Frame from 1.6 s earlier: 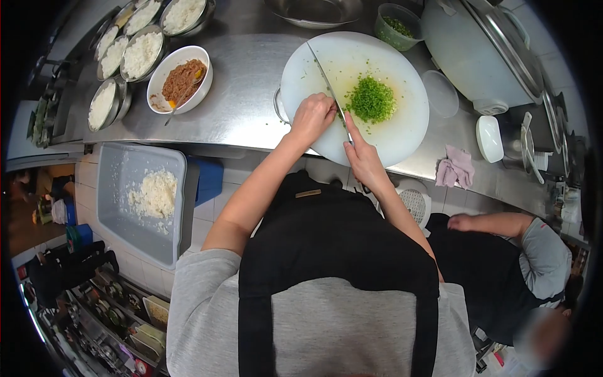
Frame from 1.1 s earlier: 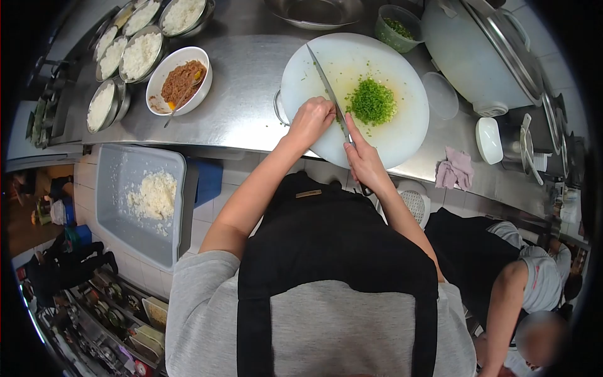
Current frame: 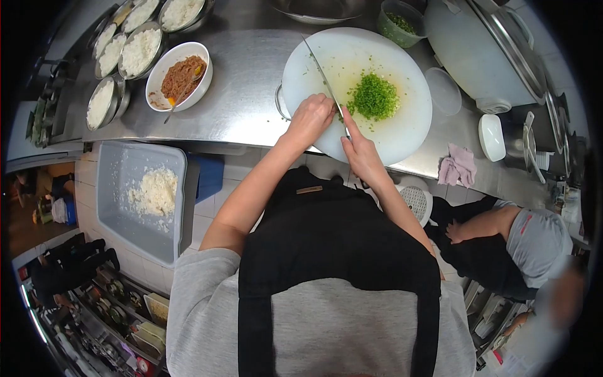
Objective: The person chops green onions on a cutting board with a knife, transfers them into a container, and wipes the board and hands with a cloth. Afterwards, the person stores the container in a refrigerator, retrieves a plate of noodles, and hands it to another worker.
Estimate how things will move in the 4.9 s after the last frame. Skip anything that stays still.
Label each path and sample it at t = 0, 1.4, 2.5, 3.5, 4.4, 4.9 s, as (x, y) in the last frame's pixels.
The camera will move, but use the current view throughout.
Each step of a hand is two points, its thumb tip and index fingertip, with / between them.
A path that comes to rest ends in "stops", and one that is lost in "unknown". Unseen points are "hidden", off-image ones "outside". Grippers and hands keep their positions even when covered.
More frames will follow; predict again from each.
chef's knife with black handle: (335, 102) (385, 114) (410, 117) (389, 106) (442, 164) (426, 127)
chopped green onions: (374, 96) (382, 100) (386, 92) (386, 92) (389, 105) (382, 104)
left hand: (330, 110)/(328, 109) (306, 55)/(303, 47) (397, 148)/(418, 120) (415, 178)/(432, 150) (383, 101)/(390, 81) (390, 73)/(383, 59)
right hand: (344, 137)/(349, 104) (387, 148)/(393, 122) (424, 137)/(416, 118) (416, 176)/(432, 161) (467, 228)/(481, 209) (432, 176)/(438, 162)

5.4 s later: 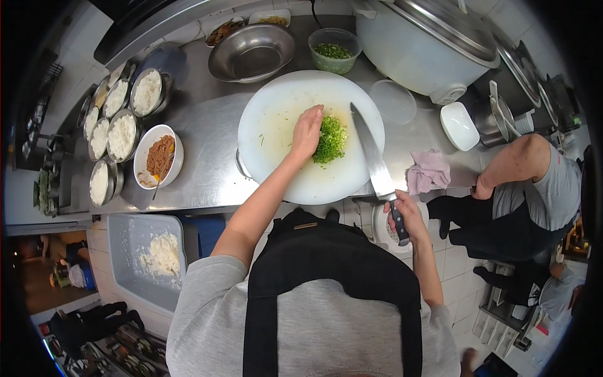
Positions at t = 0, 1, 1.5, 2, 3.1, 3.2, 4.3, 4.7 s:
chef's knife with black handle: (379, 172) (332, 168) (355, 153) (369, 154) (355, 148) (359, 146) (369, 170) (331, 174)
chopped green onions: (329, 139) (307, 140) (304, 131) (318, 137) (324, 146) (319, 143) (322, 134) (309, 132)
left hand: (320, 109)/(322, 106) (296, 107)/(297, 102) (286, 103)/(291, 98) (338, 32)/(336, 30) (317, 114)/(325, 114) (308, 110)/(318, 109) (315, 118)/(291, 106) (314, 117)/(304, 109)
right hand: (394, 198)/(387, 190) (342, 195)/(340, 176) (376, 177)/(365, 168) (382, 186)/(375, 173) (374, 182)/(370, 163) (377, 181)/(374, 163) (386, 196)/(380, 180) (349, 198)/(342, 181)

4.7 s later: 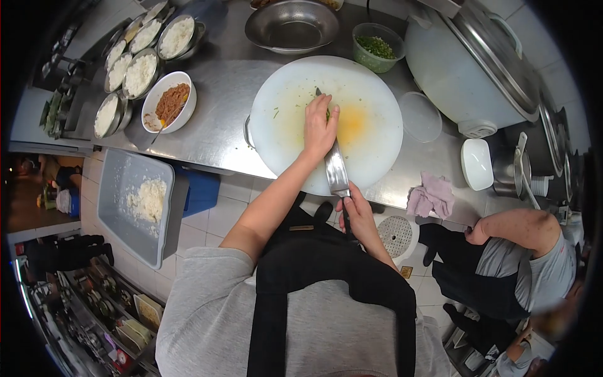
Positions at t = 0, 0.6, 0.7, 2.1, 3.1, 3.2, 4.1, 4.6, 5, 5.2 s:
chef's knife with black handle: (335, 168) (333, 169) (342, 165) (380, 83) (393, 75) (395, 73) (411, 79) (388, 140) stops
chopped green onions: (325, 119) (301, 107) (312, 110) (379, 46) stops
left hand: (336, 105)/(328, 95) (310, 92)/(308, 85) (307, 87)/(311, 83) (355, 12)/(380, 21) (408, 43)/(402, 30) (405, 41)/(398, 28) (398, 36)/(393, 19) (394, 40)/(385, 44) (322, 59)/(319, 53) (325, 88)/(314, 72)
right hand: (345, 197)/(345, 178) (348, 211)/(347, 181) (362, 209)/(361, 180) (382, 120)/(390, 99) (407, 85)/(400, 80) (412, 85)/(402, 79) (424, 121)/(423, 93) (394, 193)/(401, 167) (394, 182)/(397, 158) (394, 180)/(396, 156)

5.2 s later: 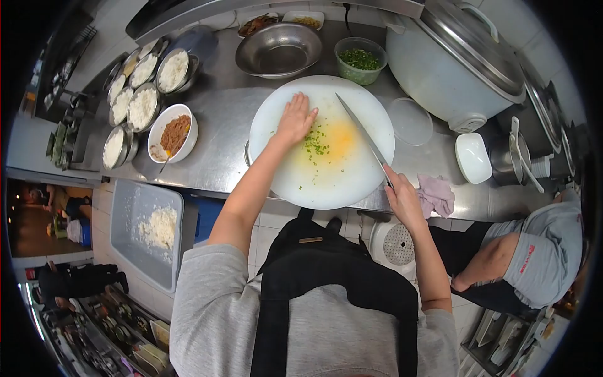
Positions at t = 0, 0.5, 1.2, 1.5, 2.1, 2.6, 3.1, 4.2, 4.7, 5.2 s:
chef's knife with black handle: (374, 149) (375, 113) (376, 185) (351, 194) (298, 203) (380, 111) (399, 82) (394, 104) (393, 118) (341, 145)
left hand: (315, 108)/(303, 93) (318, 167)/(298, 135) (324, 116)/(315, 100) (310, 132)/(322, 123) (273, 120)/(295, 110) (344, 23)/(364, 24) (369, 25)/(377, 29) (329, 30)/(353, 35) (361, 44)/(360, 37) (271, 84)/(305, 81)
right hand: (390, 186)/(388, 163) (396, 141)/(390, 122) (389, 214)/(393, 190) (367, 223)/(370, 200) (311, 230)/(315, 204) (385, 132)/(391, 104) (406, 95)/(397, 84) (393, 118)/(392, 93) (391, 142)/(395, 118) (414, 173)/(432, 157)

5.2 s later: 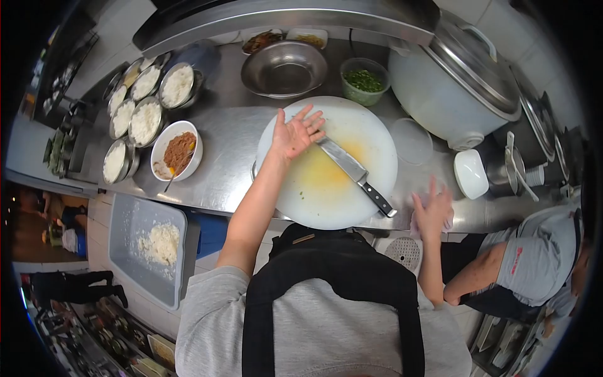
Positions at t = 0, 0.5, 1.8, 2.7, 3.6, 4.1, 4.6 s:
chopped green onions: (364, 81) (364, 81) (364, 81) (364, 81) (355, 85) (230, 166) (167, 206)
clear round plastic container: (364, 81) (364, 81) (364, 81) (364, 81) (358, 86) (234, 158) (169, 195)
pink cloth: (432, 217) (302, 152) (335, 107) (359, 132) (378, 116) (289, 149) (234, 150)
left hand: (279, 105)/(313, 103) (313, 117)/(335, 115) (261, 128)/(296, 112) (341, 151)/(350, 139) (291, 126)/(291, 117) (199, 178)/(211, 165) (157, 228)/(152, 216)
right hand: (416, 192)/(433, 176) (318, 128)/(323, 115) (332, 118)/(335, 99) (359, 111)/(360, 88) (367, 96)/(370, 93) (264, 162)/(249, 146) (222, 167)/(212, 146)

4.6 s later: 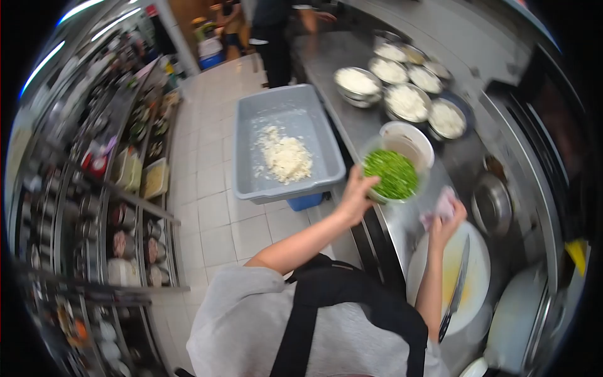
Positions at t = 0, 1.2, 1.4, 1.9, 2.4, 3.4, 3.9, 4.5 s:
chopped green onions: (390, 174) (385, 261) (358, 252) (256, 229) (184, 234) (149, 145) (160, 92) (172, 64)
clear round plastic container: (392, 170) (385, 256) (358, 247) (258, 226) (187, 232) (150, 145) (162, 91) (173, 65)
translucent round plastic lid: (479, 320) (479, 320) (458, 344) (466, 356) (184, 230) (151, 146) (167, 92) (174, 67)
pink cloth: (440, 208) (425, 210) (425, 210) (425, 210) (425, 210) hidden hidden hidden
left hand: (377, 175)/(367, 158) (365, 258)/(364, 242) (331, 247)/(346, 243) (233, 232)/(238, 211) (179, 237)/(188, 226) (141, 154)/(148, 153) (155, 93)/(154, 100) (167, 67)/(170, 69)
right hand: (436, 211)/(450, 196) (456, 347)/(461, 344) (433, 353)/(457, 344) (449, 360)/(463, 354) (191, 262)/(177, 240) (150, 135)/(155, 139) (166, 89)/(169, 92) (176, 56)/(180, 60)

